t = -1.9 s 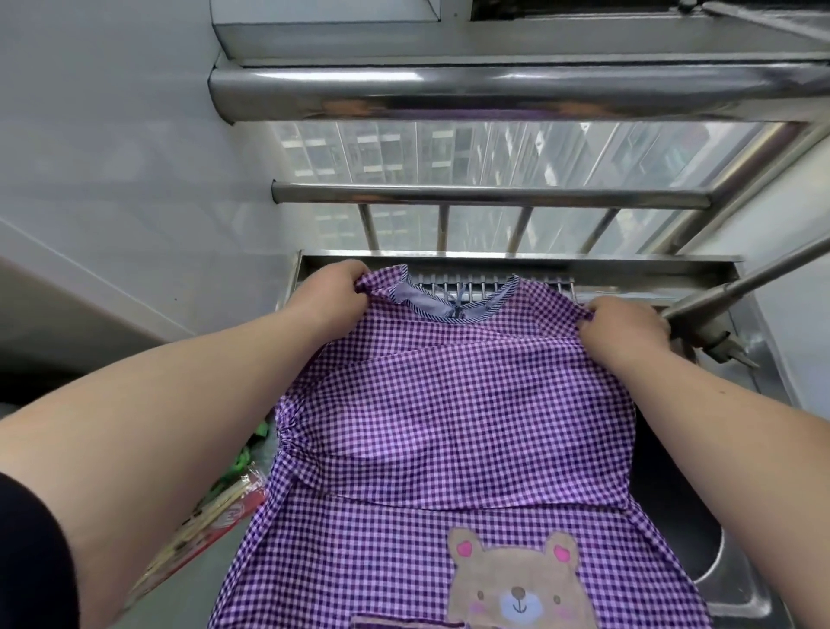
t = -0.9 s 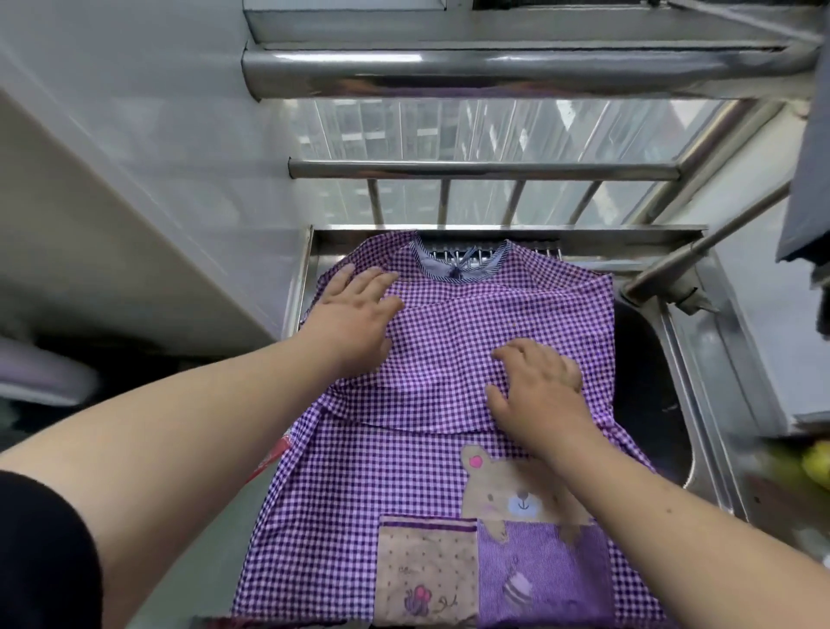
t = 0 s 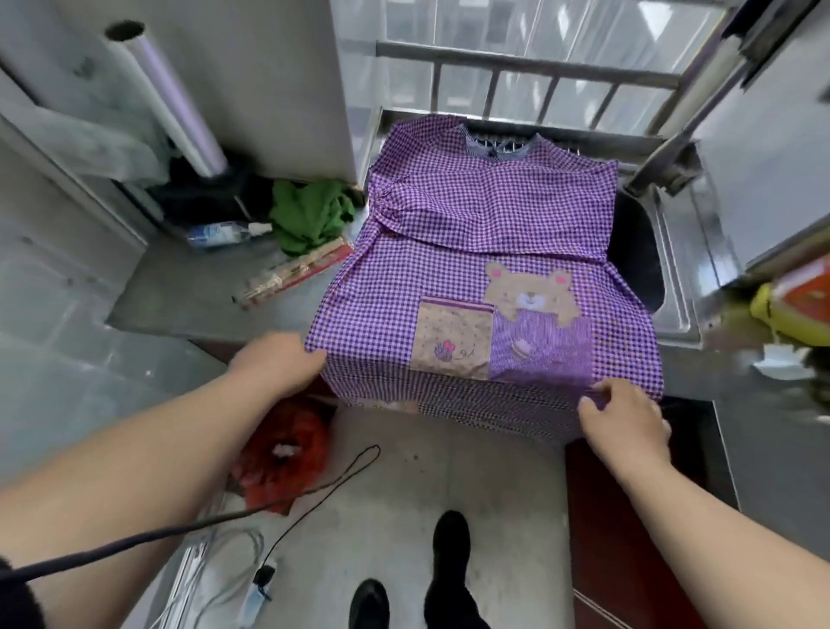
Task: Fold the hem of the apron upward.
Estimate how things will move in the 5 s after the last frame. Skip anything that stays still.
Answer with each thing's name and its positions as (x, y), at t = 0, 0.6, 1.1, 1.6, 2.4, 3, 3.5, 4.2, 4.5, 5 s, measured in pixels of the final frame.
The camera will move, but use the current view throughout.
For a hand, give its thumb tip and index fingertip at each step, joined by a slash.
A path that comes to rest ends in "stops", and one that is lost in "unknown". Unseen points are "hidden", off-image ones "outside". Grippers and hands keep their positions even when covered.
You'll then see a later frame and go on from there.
purple checkered apron: (490, 283) (490, 283) (488, 287) (483, 349) (498, 333) (488, 333) (491, 327) (493, 280) (501, 277) (485, 277)
left hand: (325, 349)/(298, 364) (353, 386)/(322, 360) (342, 430)/(339, 427) (324, 399)/(347, 394) (335, 405)/(337, 402) (347, 324)/(326, 342) (355, 281)/(354, 248) (364, 232)/(348, 242) (362, 252)/(350, 247) (340, 220)/(341, 209)
right hand: (583, 408)/(592, 400) (594, 425)/(640, 428) (614, 422)/(613, 423) (608, 466)/(609, 473) (691, 422)/(655, 420) (680, 406)/(664, 428) (690, 403)/(683, 402) (693, 335)/(686, 354) (704, 344)/(668, 309) (738, 329)/(707, 333)

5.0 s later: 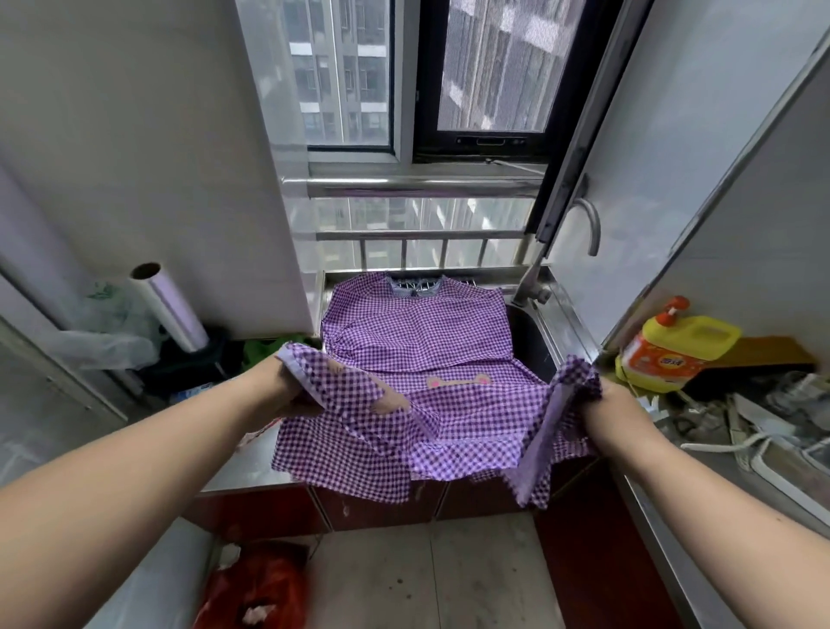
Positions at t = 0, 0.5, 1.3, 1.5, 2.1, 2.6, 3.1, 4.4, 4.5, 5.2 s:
purple checkered apron: (425, 396) (449, 371) (451, 370) (446, 355) (427, 335) (423, 339) (421, 353) stops
left hand: (319, 376)/(317, 366) (322, 320)/(327, 323) (339, 309)/(343, 331) (339, 287)/(345, 305) (337, 260)/(345, 278) (348, 277)/(324, 284) (366, 329)/(351, 306) (325, 396)/(327, 394) (326, 395)/(327, 396) (337, 397)/(321, 389)
right hand: (579, 400)/(562, 407) (576, 378)/(575, 392) (568, 336)/(565, 349) (556, 315)/(554, 327) (507, 275)/(502, 282) (475, 285)/(484, 278) (440, 340)/(439, 311) (405, 433)/(398, 430) (422, 431)/(413, 428) (429, 432)/(424, 431)

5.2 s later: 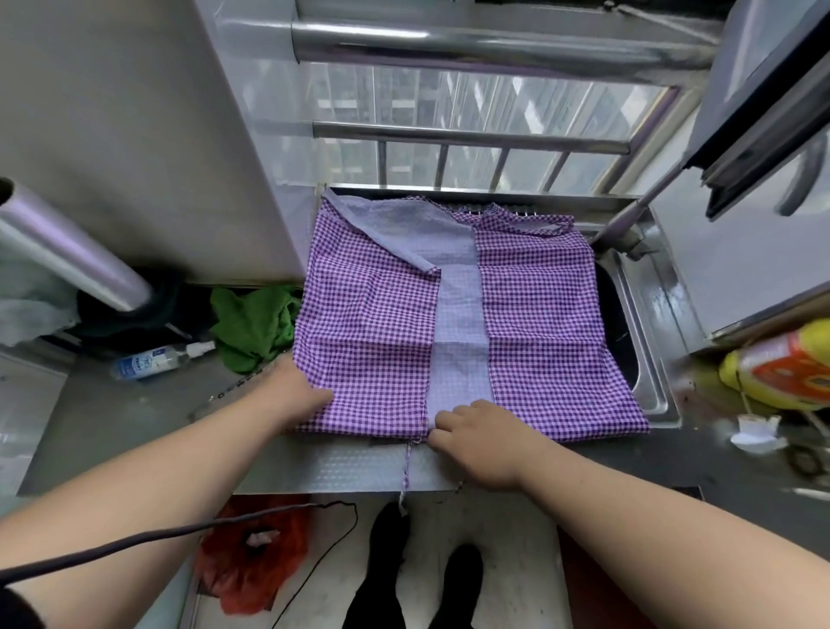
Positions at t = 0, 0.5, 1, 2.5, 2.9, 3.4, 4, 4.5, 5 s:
purple checkered apron: (456, 324) (460, 325) (462, 326) (486, 321) (477, 294) (465, 270) (467, 267) (468, 273) (473, 272)
left hand: (335, 388)/(314, 369) (404, 437)/(418, 381) (401, 425)/(419, 380) (402, 355)/(397, 363) (394, 260)/(391, 269) (398, 204)/(385, 214) (398, 244)/(391, 236) (382, 296)/(370, 262) (383, 293)/(361, 266)
right hand: (458, 452)/(450, 445) (509, 431)/(507, 432) (515, 440)/(517, 440) (591, 360)/(604, 363) (579, 262)/(580, 273) (549, 209)/(545, 222) (490, 229)/(492, 223) (449, 270)/(450, 277) (416, 254)/(439, 283)

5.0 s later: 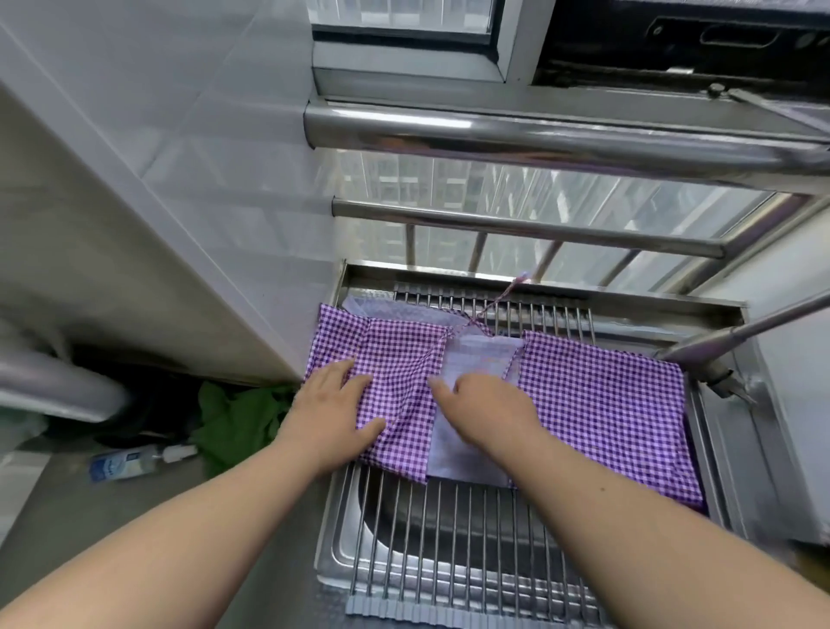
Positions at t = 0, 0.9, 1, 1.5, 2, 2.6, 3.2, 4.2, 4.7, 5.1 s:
purple checkered apron: (499, 405) (499, 416) (499, 422) (498, 442) (487, 440) (490, 427) (490, 428) (500, 427) (495, 426) (501, 436)
left hand: (387, 415)/(368, 370) (319, 410)/(334, 412) (321, 423)/(335, 429) (381, 426)/(384, 378) (416, 380)/(407, 375) (436, 367)/(445, 360) (438, 390)/(459, 341) (415, 410)/(410, 357) (353, 430)/(322, 428) (368, 461)/(359, 457)
right hand: (430, 375)/(457, 407) (456, 454)/(463, 470) (457, 470)/(469, 487) (511, 360)/(488, 347) (553, 373)/(556, 370) (556, 360)/(539, 334) (535, 292)/(521, 307) (471, 430)/(471, 383) (448, 452)/(450, 407) (495, 457)/(495, 417)

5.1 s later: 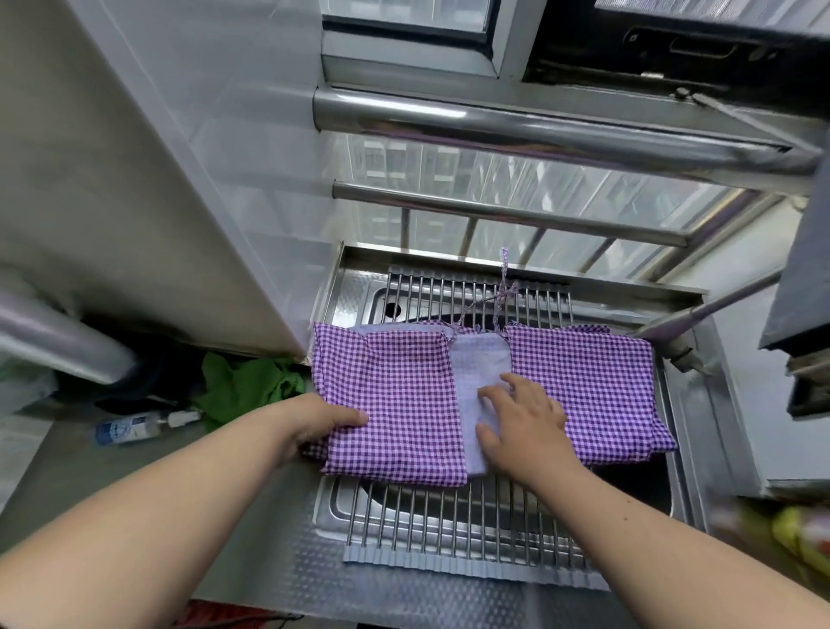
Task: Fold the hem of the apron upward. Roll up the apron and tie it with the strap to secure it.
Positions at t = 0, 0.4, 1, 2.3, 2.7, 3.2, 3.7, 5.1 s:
purple checkered apron: (486, 402) (480, 398) (424, 381) (494, 402) (494, 402) (494, 402) (491, 403) (495, 396)
left hand: (365, 423)/(356, 421) (339, 414)/(352, 401) (318, 311)/(334, 298) (446, 424)/(428, 373) (456, 451)/(458, 402) (456, 462)/(465, 383) (426, 472)/(439, 458) (424, 419)/(437, 419)
right hand: (481, 420)/(482, 387) (500, 440)/(508, 394) (451, 455)/(454, 403) (509, 432)/(524, 385) (506, 428)/(514, 377) (494, 435)/(520, 379) (498, 431)/(520, 380) (517, 427)/(518, 391)

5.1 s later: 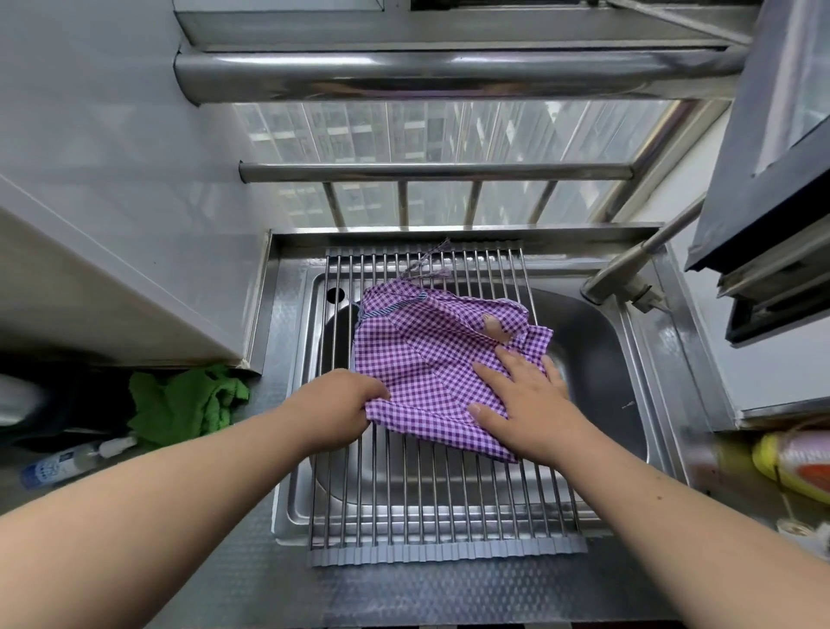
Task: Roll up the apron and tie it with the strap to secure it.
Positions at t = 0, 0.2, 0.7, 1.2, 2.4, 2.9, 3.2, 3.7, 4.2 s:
purple checkered apron: (447, 370) (448, 371) (434, 383) (433, 366) stops
left hand: (374, 405)/(390, 403) (383, 389)/(379, 402) (368, 390)/(363, 400) (388, 371)/(401, 316) (384, 334)/(381, 349) (421, 364)/(425, 340) (422, 382)/(415, 319) (393, 345)/(397, 337) (392, 350)/(389, 342)
right hand: (471, 399)/(475, 359) (505, 387)/(497, 402) (491, 392)/(484, 384) (491, 347)/(483, 353) (487, 365)/(511, 348) (495, 364)/(512, 349) (494, 361)/(468, 301) (449, 350)/(442, 317) (399, 309)/(385, 291)

